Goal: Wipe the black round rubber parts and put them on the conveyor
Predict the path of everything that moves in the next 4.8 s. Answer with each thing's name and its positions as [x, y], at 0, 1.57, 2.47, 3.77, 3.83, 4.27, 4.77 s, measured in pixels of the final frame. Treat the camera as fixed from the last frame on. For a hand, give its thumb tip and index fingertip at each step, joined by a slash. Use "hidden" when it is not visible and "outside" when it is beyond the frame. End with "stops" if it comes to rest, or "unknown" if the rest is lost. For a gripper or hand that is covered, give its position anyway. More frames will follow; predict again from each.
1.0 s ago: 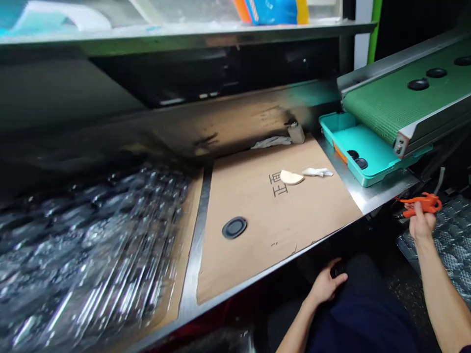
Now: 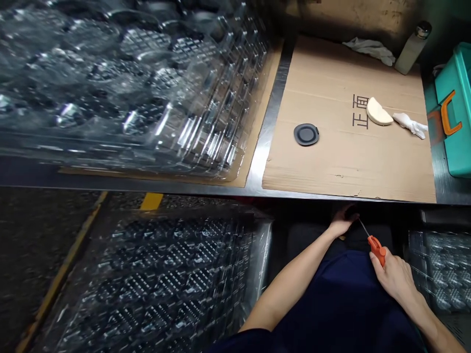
stack of black round rubber parts: [351, 212] [358, 236] [372, 225] [370, 218] [370, 219] [369, 219] [319, 235]
left hand: [360, 214]/[356, 205] [342, 226]/[369, 216] [340, 216]/[366, 222] [335, 203]/[362, 222] [335, 204]/[362, 222] [332, 204]/[360, 223] [313, 226]/[329, 215]
right hand: [374, 254]/[379, 258] [453, 200]/[442, 186] [373, 239]/[375, 210] [373, 226]/[374, 212] [373, 226]/[374, 212] [366, 228]/[370, 212] [341, 220]/[343, 206]

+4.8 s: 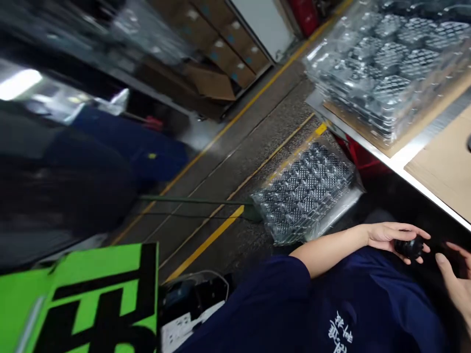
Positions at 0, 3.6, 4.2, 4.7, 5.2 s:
left hand: [413, 235]/[429, 239] outside unknown
right hand: [437, 256]/[445, 244] outside unknown

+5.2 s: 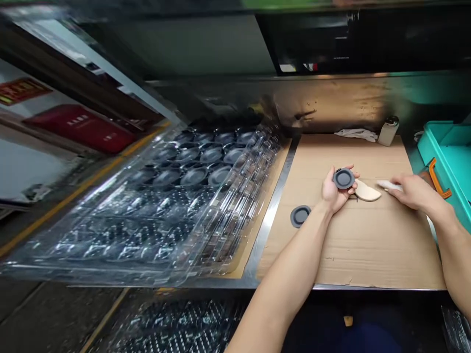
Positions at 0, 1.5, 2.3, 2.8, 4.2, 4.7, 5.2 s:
cream half-round sponge: [366, 192] hidden hidden hidden [377, 173] [364, 187] [357, 186]
small white cloth: [390, 185] [368, 190] [374, 202] [407, 196] stops
black round rubber part: [343, 178] [361, 188] [362, 186] [343, 176] [355, 185] [357, 184] [354, 191]
left hand: [334, 166]/[353, 166] [353, 174]/[368, 177] [353, 174]/[368, 176] [331, 165]/[347, 164] [348, 172]/[360, 174] [353, 173]/[364, 173] [355, 175]/[363, 177]
right hand: [388, 188]/[389, 187] [367, 194]/[367, 198] [370, 193]/[368, 193] [365, 194]/[363, 182] [371, 178]/[371, 166] [362, 186]/[358, 179] [362, 182]/[359, 176]

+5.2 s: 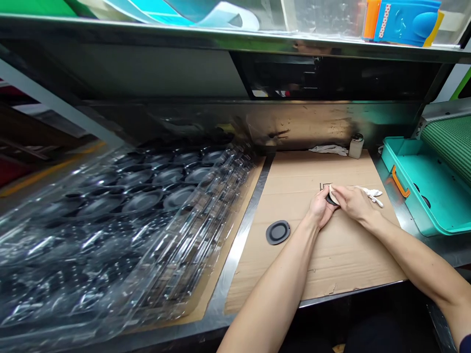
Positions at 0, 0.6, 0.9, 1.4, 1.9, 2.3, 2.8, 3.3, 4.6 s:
cream half-round sponge: [333, 194] [340, 186] [333, 195] [340, 196] [347, 198] [345, 196] stops
small white cloth: [373, 195] [373, 195] [373, 195] [373, 195] [351, 183] [341, 185] [378, 190] stops
black round rubber part: [331, 199] [334, 194] [328, 193] [323, 186] [325, 186] [332, 188] [327, 183] [329, 184] [275, 228]
left hand: [330, 184]/[338, 185] [326, 185]/[335, 184] [324, 185]/[334, 183] [314, 180]/[323, 175] [316, 179]/[325, 174] [323, 181]/[332, 178] [337, 184]/[321, 167] [346, 187]/[325, 167] [284, 230]/[276, 215]
right hand: [338, 190]/[335, 185] [338, 190]/[338, 182] [335, 192]/[335, 185] [339, 191]/[339, 188] [350, 186]/[349, 182] [342, 189]/[342, 192] [344, 200]/[344, 193] [347, 195]/[348, 191] [343, 199]/[344, 194]

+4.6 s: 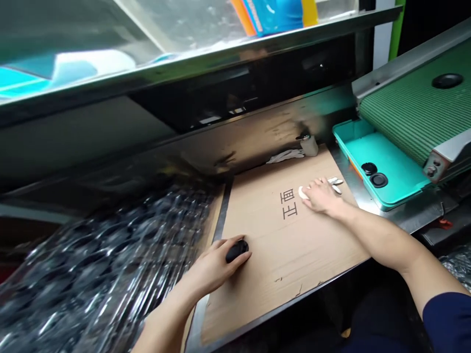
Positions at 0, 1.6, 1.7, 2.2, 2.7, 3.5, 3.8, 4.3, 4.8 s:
cream half-round sponge: [302, 193] [305, 180] [301, 178] [279, 200] [288, 197] [288, 192] [284, 194] [286, 193] [286, 200]
black round rubber part: [447, 80] [282, 182] [282, 194] [283, 193] [280, 194] [283, 196] [282, 200] [285, 200] [282, 196]
left hand: [248, 249]/[241, 237] [284, 179]/[283, 174] [282, 189]/[281, 188] [276, 188]/[285, 183] [275, 188]/[284, 183] [277, 189]/[286, 186] stops
right hand: [303, 199]/[305, 194] [305, 190]/[302, 183] [299, 189]/[296, 178] [282, 205]/[279, 198] [289, 203]/[286, 189] [290, 193]/[290, 189] [286, 194]/[290, 188] [288, 193]/[291, 187] [286, 199]/[290, 192]

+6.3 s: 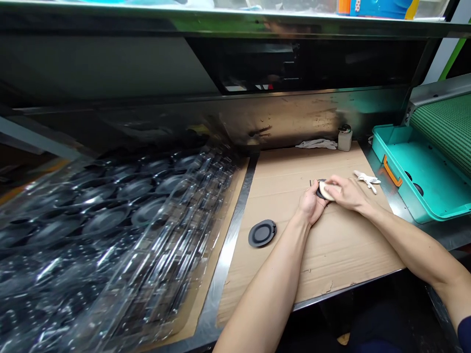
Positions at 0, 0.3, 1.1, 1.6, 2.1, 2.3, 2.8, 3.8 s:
cream half-round sponge: [326, 191] [333, 175] [326, 191] [334, 195] [342, 195] [342, 195] hidden hidden
small white cloth: [367, 179] [367, 179] [367, 179] [367, 179] [348, 174] [341, 179] [339, 186] [339, 186]
black round rubber part: [321, 190] [326, 187] [315, 185] [309, 184] [312, 182] [322, 188] [331, 195] [333, 196]
left hand: [319, 179]/[329, 180] [316, 180]/[327, 179] [316, 179]/[326, 176] [298, 178]/[309, 171] [301, 177]/[320, 174] [313, 179]/[331, 180] [325, 178]/[340, 192] [325, 178]/[340, 192]
right hand: [328, 185]/[327, 183] [332, 176]/[334, 175] [325, 186]/[323, 183] [332, 187]/[331, 187] [346, 175]/[346, 175] [339, 179]/[336, 179] [334, 187]/[334, 190] [336, 187]/[338, 191]

